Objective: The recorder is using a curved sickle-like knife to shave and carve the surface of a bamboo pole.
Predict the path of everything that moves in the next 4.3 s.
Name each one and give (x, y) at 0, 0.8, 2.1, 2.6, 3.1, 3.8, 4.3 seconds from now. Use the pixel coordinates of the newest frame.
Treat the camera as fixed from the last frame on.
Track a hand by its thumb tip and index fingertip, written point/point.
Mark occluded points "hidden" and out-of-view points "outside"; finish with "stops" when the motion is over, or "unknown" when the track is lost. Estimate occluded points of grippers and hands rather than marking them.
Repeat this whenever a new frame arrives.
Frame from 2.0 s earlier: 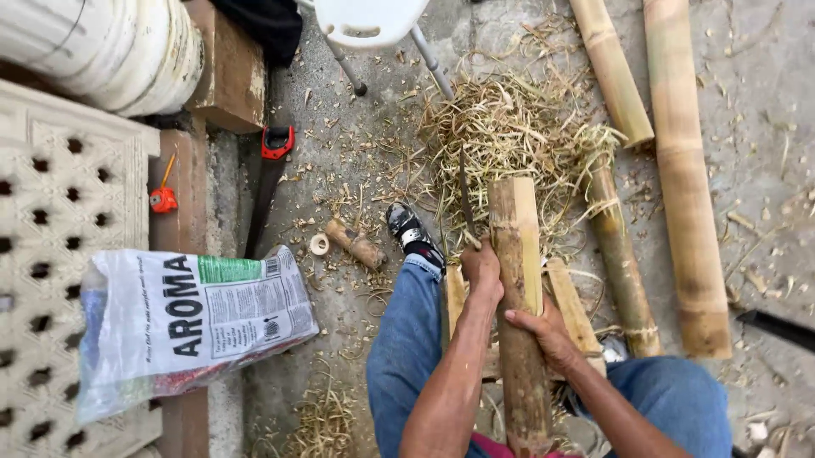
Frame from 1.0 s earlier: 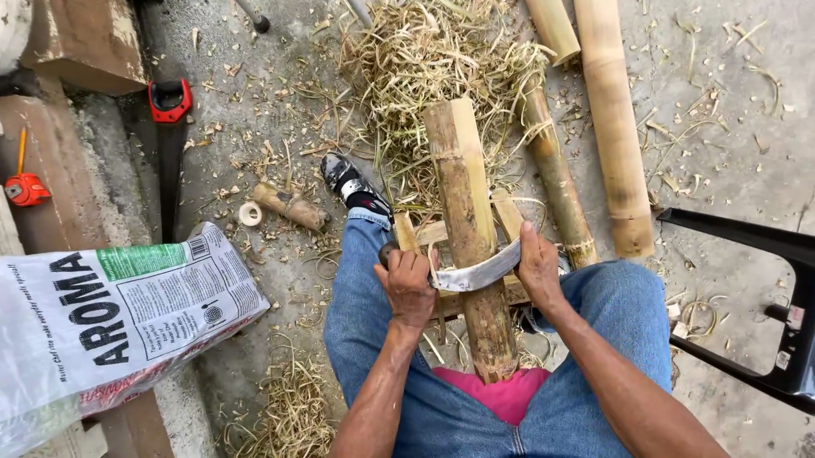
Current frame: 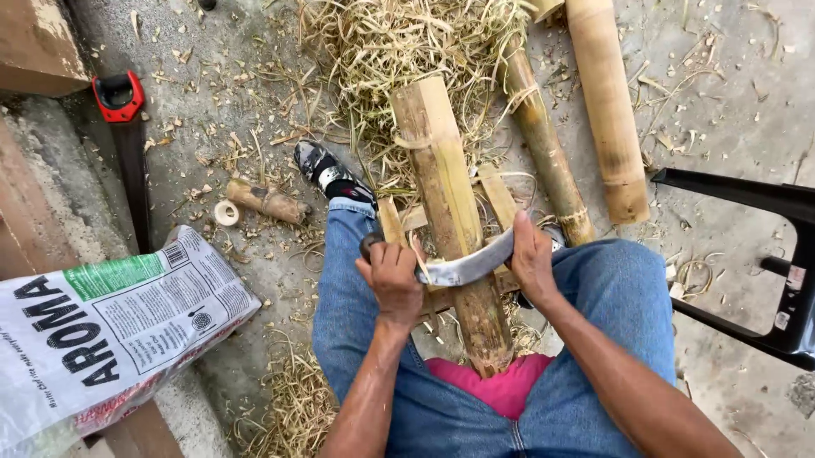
curved sickle-like knife: (452, 274) (446, 269) (405, 107) (420, 119) (450, 255) (424, 167) (434, 190)
left hand: (420, 245)/(412, 260) (415, 241)/(408, 255) (361, 85)/(360, 99) (373, 89)/(372, 107) (415, 234)/(408, 250) (395, 154)/(387, 165) (394, 168)/(396, 177)
right hand: (523, 213)/(514, 244) (513, 208)/(500, 236) (476, 24)/(464, 63) (495, 44)/(483, 80) (506, 202)/(507, 193) (483, 81)/(483, 120) (493, 118)/(491, 147)

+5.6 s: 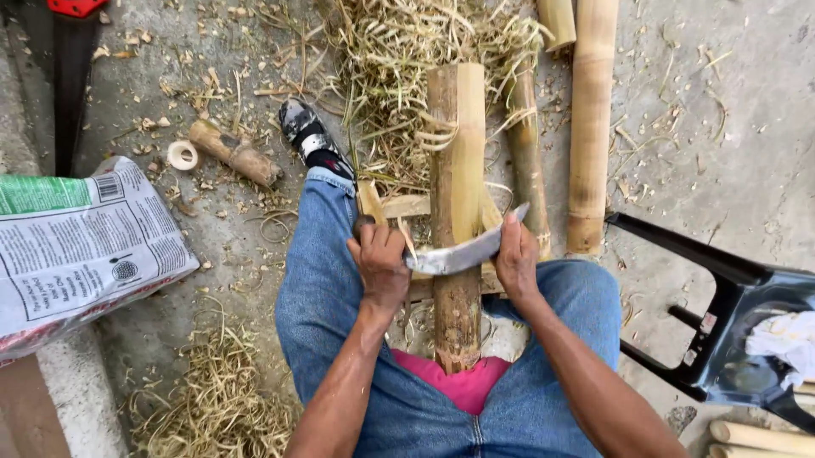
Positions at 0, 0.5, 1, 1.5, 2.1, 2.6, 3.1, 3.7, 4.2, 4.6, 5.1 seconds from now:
curved sickle-like knife: (446, 261) (439, 174) (435, 151) (445, 169) (449, 140) (449, 158) (408, 74) (399, 85) (443, 258) (437, 245) (437, 139)
partly shaved bamboo pole: (456, 219) (456, 219) (456, 219) (456, 219) (456, 219) (456, 219) (460, 237) (446, 230) (449, 217) stops
left hand: (410, 238)/(402, 249) (408, 153)/(402, 161) (401, 121)/(397, 134) (402, 145)/(404, 151) (407, 105)/(405, 121) (408, 129)/(410, 139) (416, 114)/(411, 124) (416, 112)/(419, 130) (416, 233)/(410, 239) (413, 210)/(406, 221) (408, 103)/(404, 116)
right hand: (512, 217)/(501, 241) (518, 109)/(504, 145) (503, 102)/(505, 92) (522, 111)/(510, 143) (520, 93)/(515, 105) (533, 109)/(513, 139) (455, 194)/(487, 170) (449, 233)/(446, 210) (520, 218)/(497, 242) (512, 209)/(496, 235) (525, 94)/(506, 129)

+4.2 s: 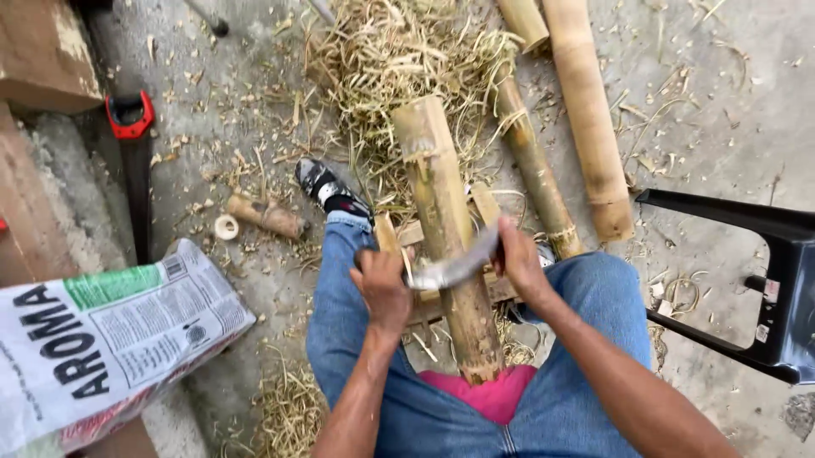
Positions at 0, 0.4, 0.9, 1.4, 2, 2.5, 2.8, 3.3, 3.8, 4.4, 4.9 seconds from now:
curved sickle-like knife: (441, 274) (434, 262) (406, 168) (398, 149) (431, 266) (403, 120) (436, 267) (405, 136) (439, 271) (400, 107) (442, 260)
left hand: (406, 256)/(402, 263) (401, 236)/(397, 247) (370, 145)/(370, 156) (363, 120)/(363, 134) (398, 238)/(394, 253) (375, 92)/(368, 113) (404, 239)/(401, 251) (372, 102)/(374, 115) (409, 236)/(404, 253) (374, 73)/(368, 91) (415, 226)/(410, 243)
right hand: (508, 219)/(494, 246) (500, 211)/(493, 240) (476, 106)/(470, 141) (468, 85)/(462, 116) (495, 222)/(483, 241) (475, 59)/(463, 89) (497, 218)/(488, 241) (478, 85)/(464, 112) (497, 223)/(489, 246) (476, 66)/(460, 95) (500, 221)/(489, 244)

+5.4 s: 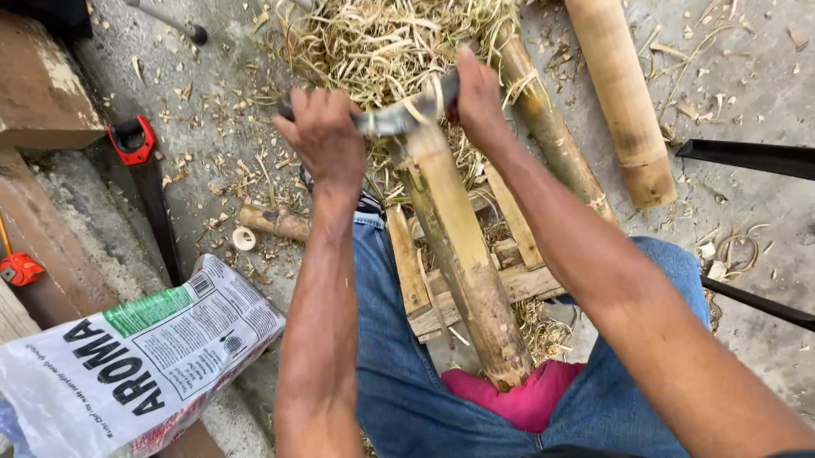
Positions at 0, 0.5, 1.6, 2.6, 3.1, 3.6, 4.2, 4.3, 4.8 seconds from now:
curved sickle-like knife: (388, 121) (438, 265) (309, 276) (337, 303) (348, 312) (336, 289) (346, 297) (336, 299) (438, 266)
partly shaved bamboo pole: (460, 246) (460, 246) (458, 236) (479, 221) (480, 239) (484, 220) (476, 221) (478, 221) (463, 229)
left hand: (346, 92)/(347, 112) (404, 245)/(399, 260) (324, 319)/(313, 318) (346, 329)/(335, 334) (352, 342)/(341, 346) (342, 333)/(325, 334) (348, 334)/(339, 339) (346, 333)/(338, 340) (404, 277)/(404, 275)
right hand: (468, 50)/(457, 85) (510, 207)/(504, 235) (431, 270)/(473, 211) (451, 249)/(498, 195) (453, 268)/(500, 215) (464, 257)/(491, 216) (455, 280)/(505, 227) (455, 281)/(505, 229) (530, 208)/(514, 219)

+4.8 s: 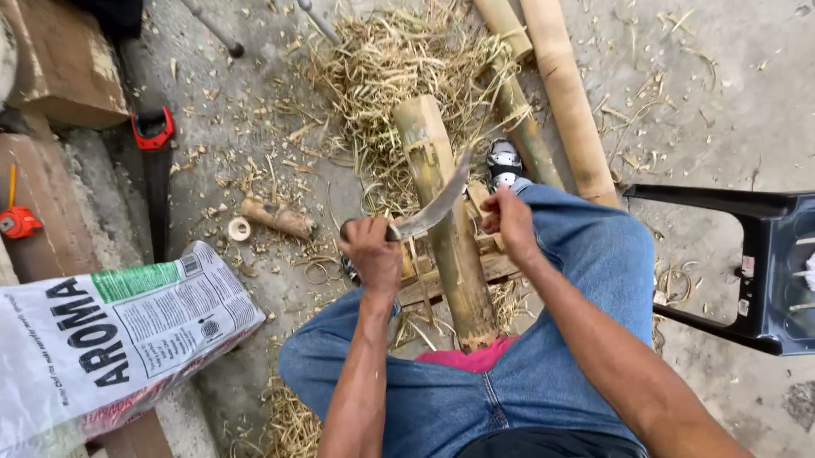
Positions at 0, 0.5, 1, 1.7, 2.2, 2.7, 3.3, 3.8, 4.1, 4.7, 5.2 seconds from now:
curved sickle-like knife: (423, 219) (435, 252) (420, 202) (426, 229) (427, 223) (409, 151) (415, 175) (413, 185) (418, 211) (421, 229) (416, 213)
left hand: (393, 226)/(394, 224) (409, 230)/(398, 241) (389, 179)/(383, 191) (398, 208)/(393, 220) (398, 202)/(395, 210) (379, 126)/(379, 138) (389, 150)/(384, 164) (387, 167)/(383, 171) (390, 193)/(385, 201) (395, 211)/(390, 222) (384, 211)/(383, 213)
right hand: (499, 187)/(485, 202) (494, 195)/(489, 217) (483, 142)/(477, 173) (488, 174)/(481, 199) (486, 169)/(480, 197) (474, 100)/(466, 127) (477, 122)/(469, 148) (473, 127)/(471, 156) (477, 151)/(472, 176) (479, 172)/(474, 198) (469, 151)/(471, 178)

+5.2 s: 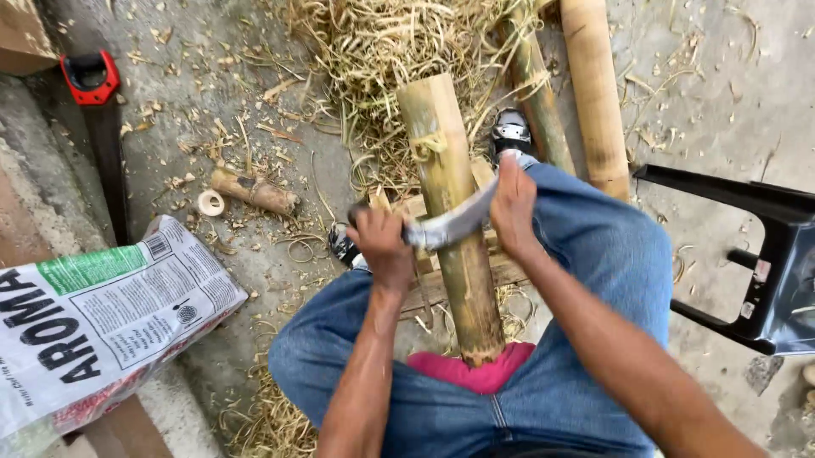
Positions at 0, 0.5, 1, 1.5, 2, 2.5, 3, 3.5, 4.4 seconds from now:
curved sickle-like knife: (438, 230) (417, 110) (445, 250) (409, 70) (442, 238) (421, 93) (435, 204) (440, 201) (364, 82)
left hand: (401, 226)/(401, 230) (378, 78)/(377, 96) (414, 229)/(406, 243) (375, 65)/(376, 83) (409, 213)/(405, 229) (384, 77)/(381, 97) (405, 177)/(399, 194) (407, 179)/(405, 188) (392, 110)/(393, 118)
right hand: (508, 162)/(503, 190) (505, 24)/(497, 65) (513, 181)/(505, 204) (492, 6)/(482, 15) (506, 165)/(500, 194) outside/(488, 9) (514, 138)/(501, 167) (511, 133)/(502, 164) (463, 138)/(485, 128)

